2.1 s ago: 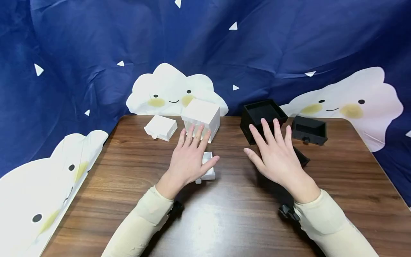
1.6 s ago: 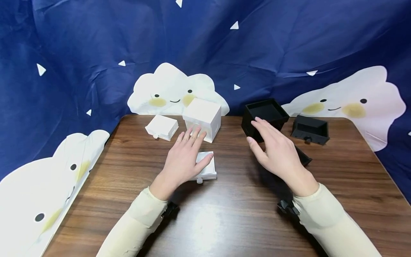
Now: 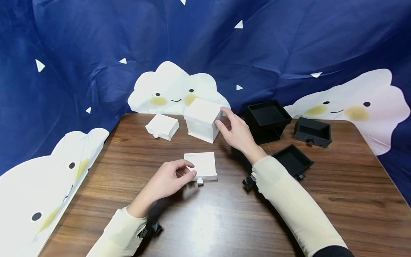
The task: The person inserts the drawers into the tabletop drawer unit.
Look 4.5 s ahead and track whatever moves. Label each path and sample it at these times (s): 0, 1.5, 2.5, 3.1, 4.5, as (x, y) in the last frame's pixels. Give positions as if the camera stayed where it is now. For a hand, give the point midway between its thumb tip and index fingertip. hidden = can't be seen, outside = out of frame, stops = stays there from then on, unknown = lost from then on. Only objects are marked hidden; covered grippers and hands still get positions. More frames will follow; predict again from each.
small white drawer with knob: (200, 166) (200, 166) (199, 165) (197, 162) (191, 147)
left hand: (200, 172) (206, 185) (202, 180) (198, 175) (193, 158)

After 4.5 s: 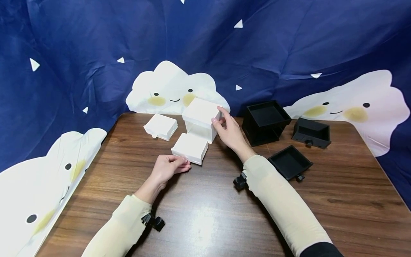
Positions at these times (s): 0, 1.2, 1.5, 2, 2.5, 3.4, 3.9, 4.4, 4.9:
small white drawer with knob: (190, 148) (192, 142) (193, 142) (193, 141) (193, 141) (196, 137) (197, 136) stops
left hand: (191, 159) (193, 152) (194, 152) (194, 151) (194, 152) (197, 145) (200, 143) (201, 141) (203, 139)

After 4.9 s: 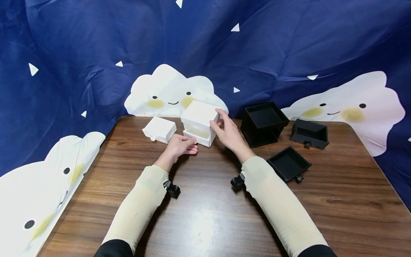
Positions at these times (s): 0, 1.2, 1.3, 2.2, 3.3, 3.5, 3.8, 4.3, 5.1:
left hand: (202, 141) (195, 143) (193, 143) (174, 142) (157, 140) (157, 140) (158, 139) (159, 139) (159, 142)

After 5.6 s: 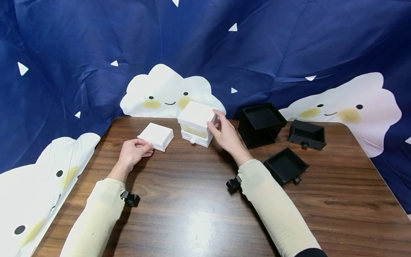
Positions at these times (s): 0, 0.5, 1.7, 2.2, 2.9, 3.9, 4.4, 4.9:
small white drawer with knob: (156, 136) (156, 138) (166, 139) (175, 139) (184, 139) (186, 139) stops
left hand: (156, 146) (156, 148) (165, 151) (174, 151) (183, 151) (186, 151) stops

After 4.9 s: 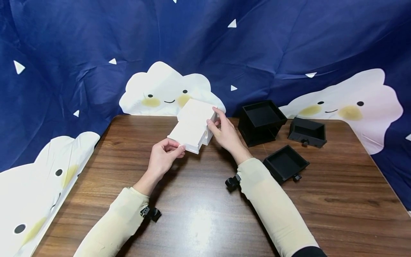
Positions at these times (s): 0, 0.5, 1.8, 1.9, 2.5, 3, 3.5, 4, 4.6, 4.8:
small white drawer with knob: (187, 136) (188, 136) (190, 130) stops
left hand: (188, 148) (188, 148) (192, 140) (193, 139) (195, 135) (197, 133) (198, 132) (198, 132) (195, 132) (193, 133)

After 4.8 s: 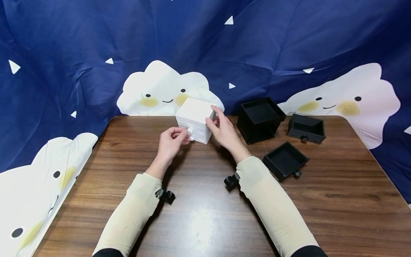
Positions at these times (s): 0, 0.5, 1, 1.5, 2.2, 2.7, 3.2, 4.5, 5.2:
left hand: (192, 131) (194, 132) (203, 136) (212, 138) (224, 138) (232, 136) (237, 130) (252, 114) (256, 112)
right hand: (214, 113) (213, 112) (218, 120) (228, 129) (246, 134) (259, 139) (273, 145) (307, 165) (311, 171)

